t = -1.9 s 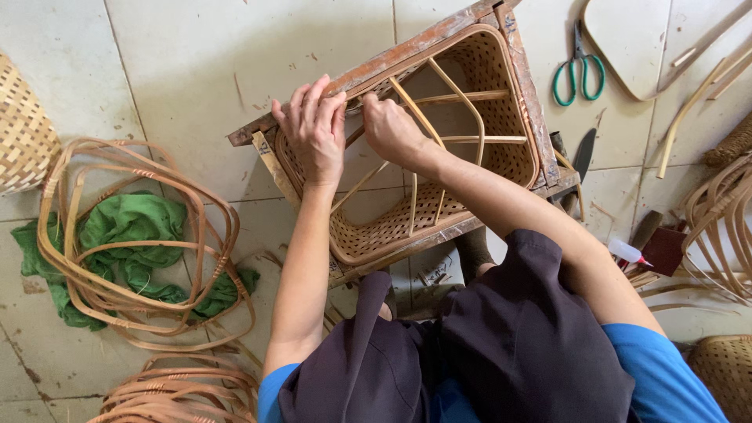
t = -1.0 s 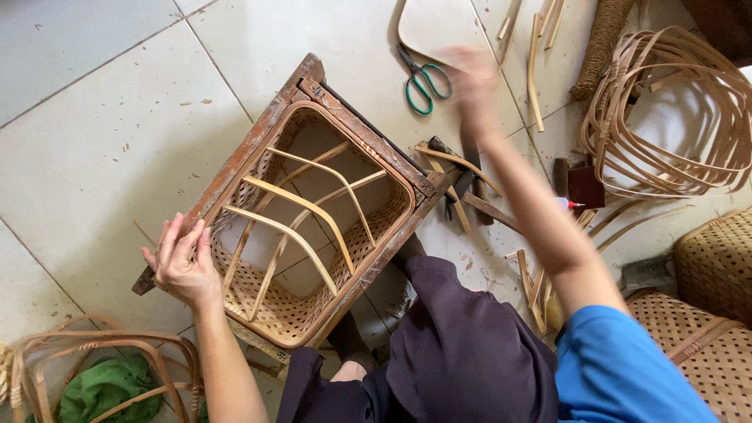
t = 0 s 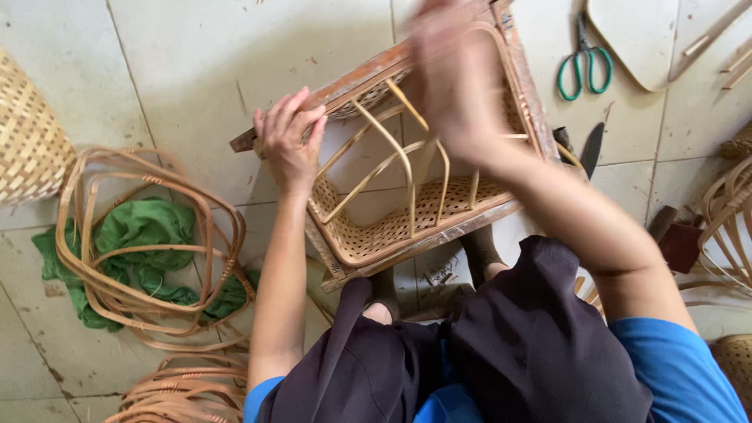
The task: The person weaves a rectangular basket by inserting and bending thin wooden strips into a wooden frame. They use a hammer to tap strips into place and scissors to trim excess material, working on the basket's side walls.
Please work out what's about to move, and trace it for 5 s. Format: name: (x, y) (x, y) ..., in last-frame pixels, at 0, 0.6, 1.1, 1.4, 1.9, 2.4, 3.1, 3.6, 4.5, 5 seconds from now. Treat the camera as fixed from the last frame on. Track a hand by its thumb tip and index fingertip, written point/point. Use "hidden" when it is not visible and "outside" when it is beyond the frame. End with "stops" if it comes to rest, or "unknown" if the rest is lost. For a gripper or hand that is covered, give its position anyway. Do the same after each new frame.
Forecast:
woven basket in wooden frame: (405, 147) (417, 147) (416, 146) (417, 142) (400, 151) (385, 148) (395, 147) (402, 152) stops
short pale bamboo strip: (427, 159) (384, 207) (389, 195) (385, 198) (376, 171) stops
wooden-handled hammer: (583, 228) (583, 228) (583, 228) (583, 228) (583, 228) (583, 228) (614, 172) (572, 35) (546, 85) (568, 132)
left hand: (325, 115)/(320, 111) (325, 120)/(325, 110) (327, 116)/(324, 111) (321, 119)/(321, 111) (304, 120)/(347, 95) (295, 121)/(328, 93) (299, 117)/(334, 94) (308, 119)/(342, 95) (311, 112)/(348, 92) (308, 114)/(346, 90)
right hand: (449, 47)/(415, 61) (341, 124)/(347, 122) (353, 133)/(352, 126) (343, 132)/(346, 127) (588, 156)/(610, 141) (567, 183)/(574, 180) (594, 189)/(604, 174) (547, 71)/(558, 51) (541, 114)/(551, 95) (562, 154)/(574, 133)

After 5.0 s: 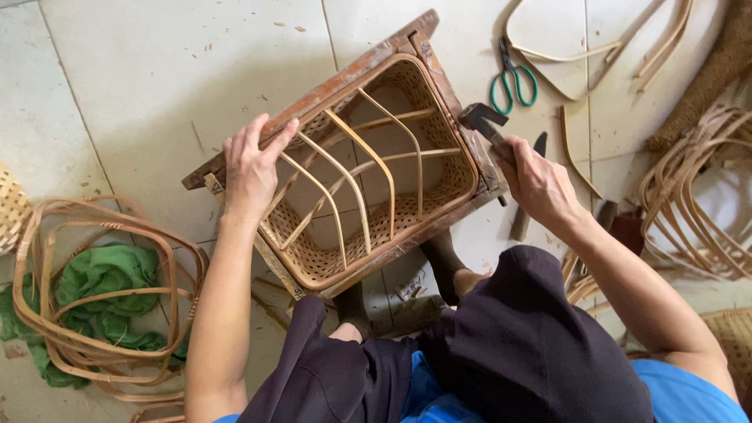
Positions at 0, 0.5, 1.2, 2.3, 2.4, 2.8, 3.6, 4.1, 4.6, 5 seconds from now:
woven basket in wooden frame: (358, 170) (357, 169) (351, 171) (382, 155) (376, 157) (367, 161) (357, 175) (346, 129) (338, 158) (341, 164)
wooden-handled hammer: (496, 141) (511, 148) (477, 249) (380, 272) (366, 275) (469, 139) (539, 153) stops
long bent bamboo rim strip: (570, 99) (570, 99) (570, 99) (570, 99) (570, 99) (570, 99) (570, 99) (570, 99) (570, 99) (557, 79)
left hand: (263, 147)/(296, 122) (269, 155)/(285, 127) (305, 273)/(277, 249) (287, 263)/(295, 256) (287, 263)/(294, 247) (317, 255)/(293, 233) (270, 242)/(268, 224) (195, 242)/(183, 225) (229, 238)/(222, 225) (208, 218)/(203, 210)
right hand: (502, 161)/(509, 141) (510, 173)/(519, 149) (489, 258)/(484, 225) (396, 267)/(368, 258) (379, 268)/(352, 257) (481, 158)/(459, 134) (472, 129)/(468, 108) (487, 113)/(488, 87) (452, 129)/(450, 107) (537, 77)/(546, 66)

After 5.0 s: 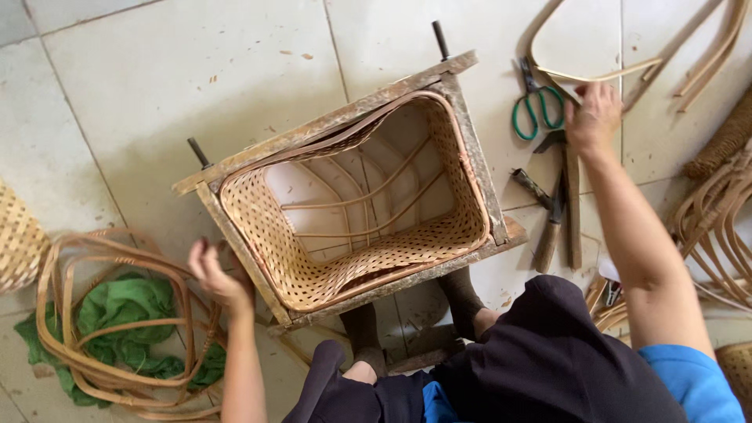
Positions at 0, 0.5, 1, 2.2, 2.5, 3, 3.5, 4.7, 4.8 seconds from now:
long bent bamboo rim strip: (587, 103) (636, 73) (596, 134) (301, 151) (300, 162) (295, 204) (303, 169) (324, 146) (323, 147)
left hand: (220, 248)/(214, 239) (285, 234)/(279, 219) (390, 294)/(397, 257) (427, 242)/(438, 230) (425, 252)/(437, 240) (429, 238)/(439, 229) (429, 251)/(436, 246) (370, 211)/(372, 217) (340, 181)/(339, 171)
right hand: (564, 96)/(574, 84) (643, 94)/(639, 86) outside/(749, 215) (493, 131)/(493, 109) (424, 125)/(426, 118) (543, 83)/(538, 76) (410, 142)/(411, 133) (470, 117)/(448, 101) (479, 142)/(450, 119)

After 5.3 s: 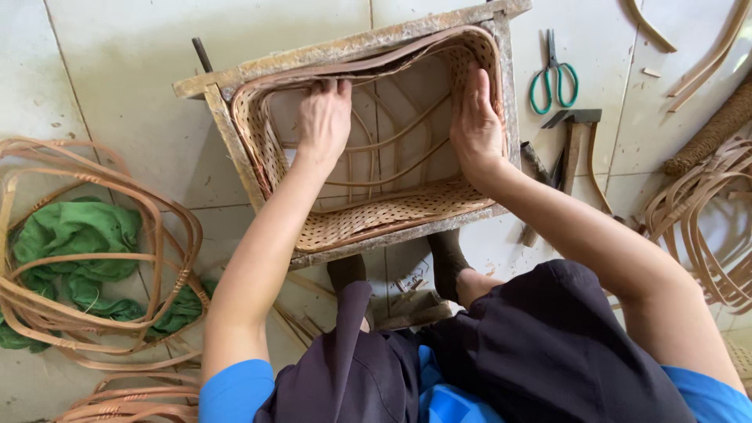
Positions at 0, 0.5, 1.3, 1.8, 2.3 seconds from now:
long bent bamboo rim strip: (341, 78) (337, 81) (355, 204) (357, 201) (386, 208)
left hand: (335, 91)/(331, 77) (336, 77)/(334, 67) (315, 210)/(310, 213) (312, 208)/(307, 214) (363, 219)/(385, 207)
right hand: (485, 130)/(466, 87) (455, 155)/(441, 134) (398, 187)/(387, 184) (395, 184)/(391, 182) (410, 200)/(396, 200)

